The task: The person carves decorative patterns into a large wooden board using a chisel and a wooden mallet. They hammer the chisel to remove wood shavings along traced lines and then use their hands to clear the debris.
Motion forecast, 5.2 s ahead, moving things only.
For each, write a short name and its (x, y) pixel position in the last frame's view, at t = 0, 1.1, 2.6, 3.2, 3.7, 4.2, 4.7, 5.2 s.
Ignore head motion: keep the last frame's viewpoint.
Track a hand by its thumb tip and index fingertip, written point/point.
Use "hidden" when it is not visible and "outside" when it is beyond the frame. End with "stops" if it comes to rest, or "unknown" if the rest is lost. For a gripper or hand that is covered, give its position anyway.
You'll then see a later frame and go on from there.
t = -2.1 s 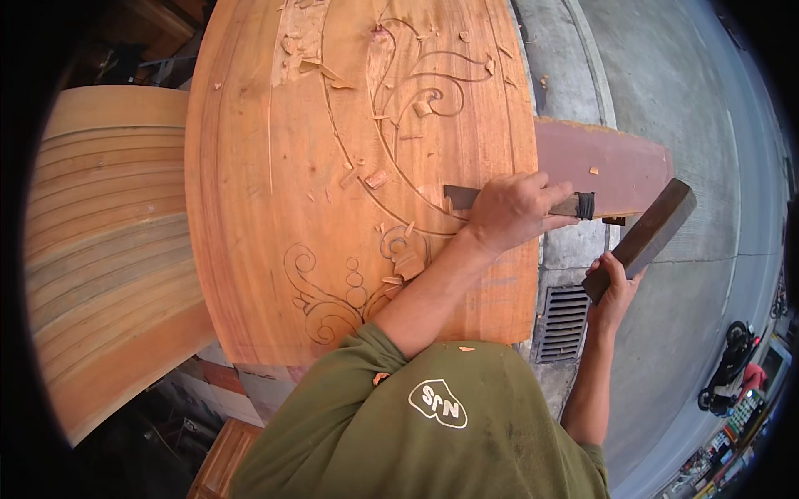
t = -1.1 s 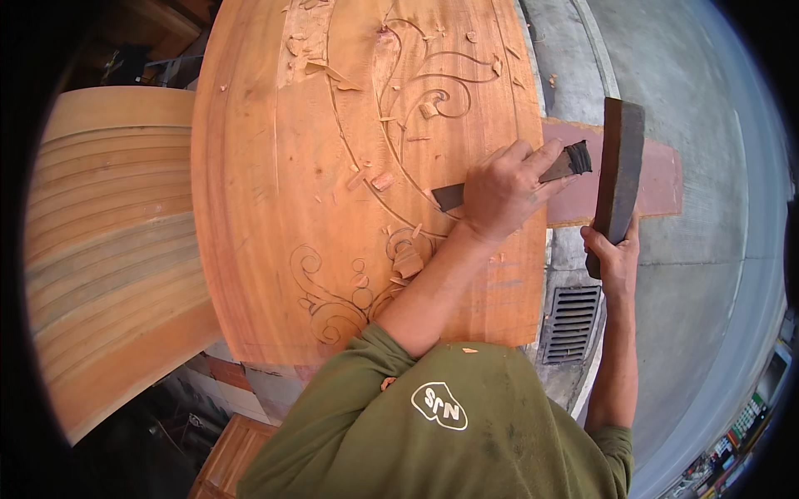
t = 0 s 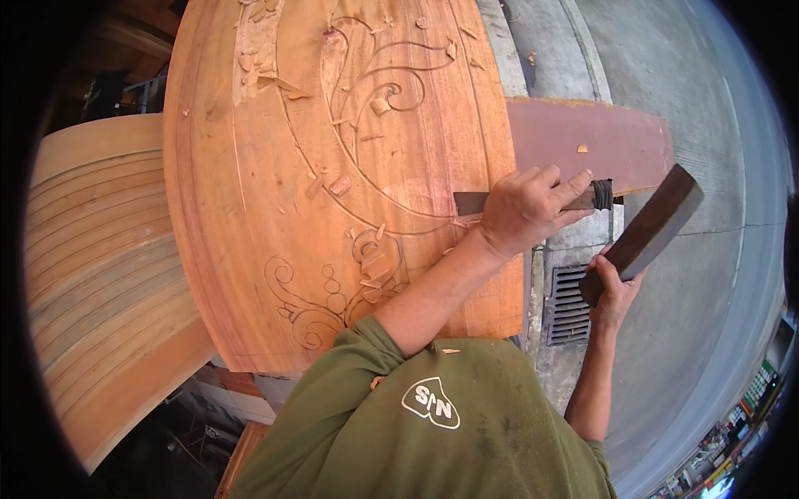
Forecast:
wide flat chisel with black-wrapped handle end: (534, 200) (518, 207) (444, 265) (393, 249) (444, 268) (517, 176) (515, 179) (511, 176)
dark wooden block mallet: (643, 235) (598, 227) (613, 291) (571, 297) (583, 317) (678, 328) (641, 216) (667, 244)
left hand: (579, 214)/(584, 173) (565, 227)/(572, 188) (494, 276)/(505, 242) (436, 247)/(439, 213) (501, 282)/(499, 239) (576, 203)/(567, 163) (559, 199)/(554, 170) (555, 196)/(549, 169)
right hand: (599, 259)/(618, 242) (566, 263)/(595, 237) (587, 297)/(599, 289) (542, 315)/(548, 308) (535, 338)/(558, 323) (638, 333)/(653, 326) (600, 246)/(627, 226) (623, 240)/(639, 233)

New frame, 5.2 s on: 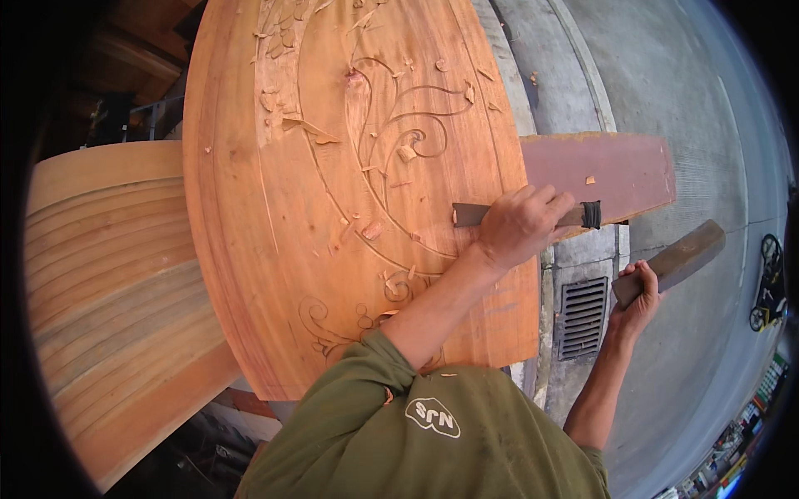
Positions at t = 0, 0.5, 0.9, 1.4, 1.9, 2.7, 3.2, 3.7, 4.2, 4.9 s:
wide flat chisel with black-wrapped handle end: (527, 215) (525, 212) (517, 208) (512, 207) (511, 206) (502, 206) (505, 208) (501, 207) (492, 209) (493, 207)
dark wooden block mallet: (669, 266) (601, 234) (596, 230) (609, 235) (651, 239) (636, 233) (669, 251) (602, 234) (577, 237) (594, 227)
left hand: (567, 231)/(562, 207) (565, 222)/(559, 194) (556, 215)/(551, 193) (554, 217)/(545, 194) (551, 216)/(541, 196) (546, 219)/(534, 196) (550, 221)/(537, 197) (549, 218)/(535, 195) (542, 220)/(530, 196) (540, 216)/(527, 194)
right hand: (628, 266)/(643, 256) (592, 267)/(616, 244) (577, 267)/(609, 232) (586, 273)/(613, 238) (616, 260)/(639, 240) (599, 261)/(624, 236) (618, 253)/(638, 240) (586, 264)/(608, 243) (557, 280)/(589, 240) (582, 263)/(605, 241)

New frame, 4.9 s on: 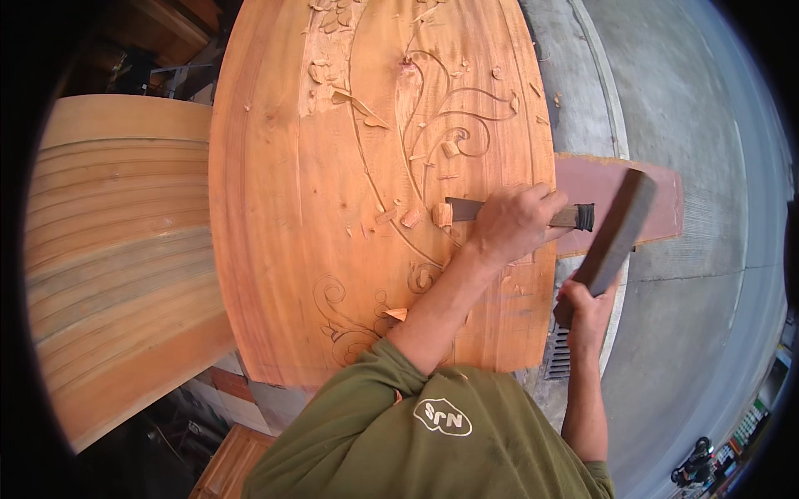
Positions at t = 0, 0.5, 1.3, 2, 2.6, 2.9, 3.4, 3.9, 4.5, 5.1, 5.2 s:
wide flat chisel with black-wrapped handle end: (521, 213) (515, 208) (507, 202) (504, 186) (556, 263) (543, 228) (539, 227) (529, 222) (527, 217) (517, 205) (518, 204)
dark wooden block mallet: (609, 246) (593, 243) (601, 224) (604, 196) (626, 280) (683, 301) (648, 262) (602, 241) (666, 236) (601, 208) (632, 205)
left hand: (563, 228)/(555, 206) (562, 223)/(554, 196) (557, 213)/(544, 190) (555, 186)/(537, 162) (594, 277)/(603, 252) (587, 243)/(585, 216) (587, 245)/(574, 218) (581, 238)/(570, 211) (571, 226)/(565, 200) (563, 210)/(556, 182) (562, 206)/(555, 177)
right hand: (596, 278)/(617, 260) (566, 286)/(595, 252) (576, 271)/(609, 231) (582, 246)/(605, 200) (595, 311)/(625, 283) (651, 306)/(660, 299) (614, 278)/(632, 262) (577, 285)/(605, 248) (631, 251)/(644, 239) (588, 255)/(611, 211) (612, 244)/(632, 210)

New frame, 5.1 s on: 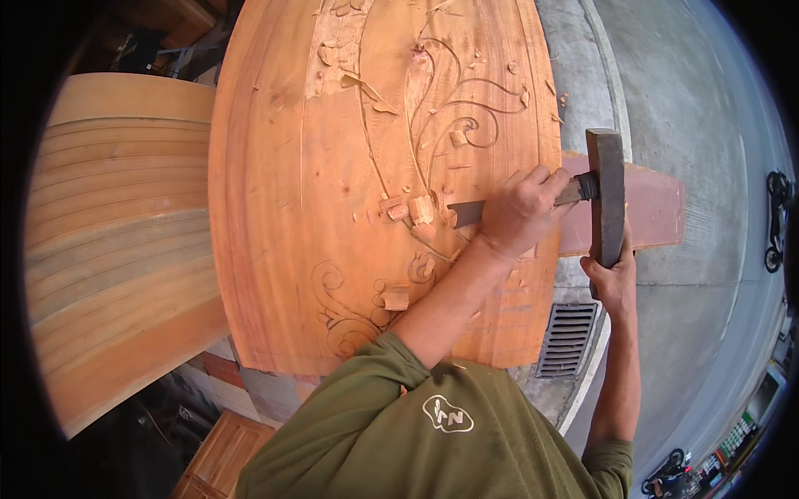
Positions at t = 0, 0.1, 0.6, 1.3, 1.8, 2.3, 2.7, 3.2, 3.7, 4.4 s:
wide flat chisel with black-wrapped handle end: (524, 200) (526, 199) (517, 182) (529, 185) (515, 182) (547, 215) (528, 199) (441, 151) (377, 267) (270, 177)
dark wooden block mallet: (607, 210) (637, 210) (649, 180) (665, 186) (609, 178) (658, 204) (620, 194) (619, 242) (475, 330) (475, 330)
left hand: (570, 209)/(566, 180) (570, 205)/(565, 175) (561, 178)/(552, 147) (574, 186)/(570, 149) (561, 176)/(552, 144) (585, 218)/(590, 175) (571, 195)/(574, 158) (511, 150)/(489, 124) (424, 255)/(415, 220) (314, 149)/(288, 118)
right hand: (591, 256)/(616, 214) (615, 246)/(637, 214) (605, 225)/(621, 186) (626, 218)/(641, 198) (594, 230)/(612, 188) (627, 239)/(649, 213) (608, 244)/(632, 199) (576, 288)/(616, 243) (491, 364)/(515, 322) (490, 369)/(535, 329)

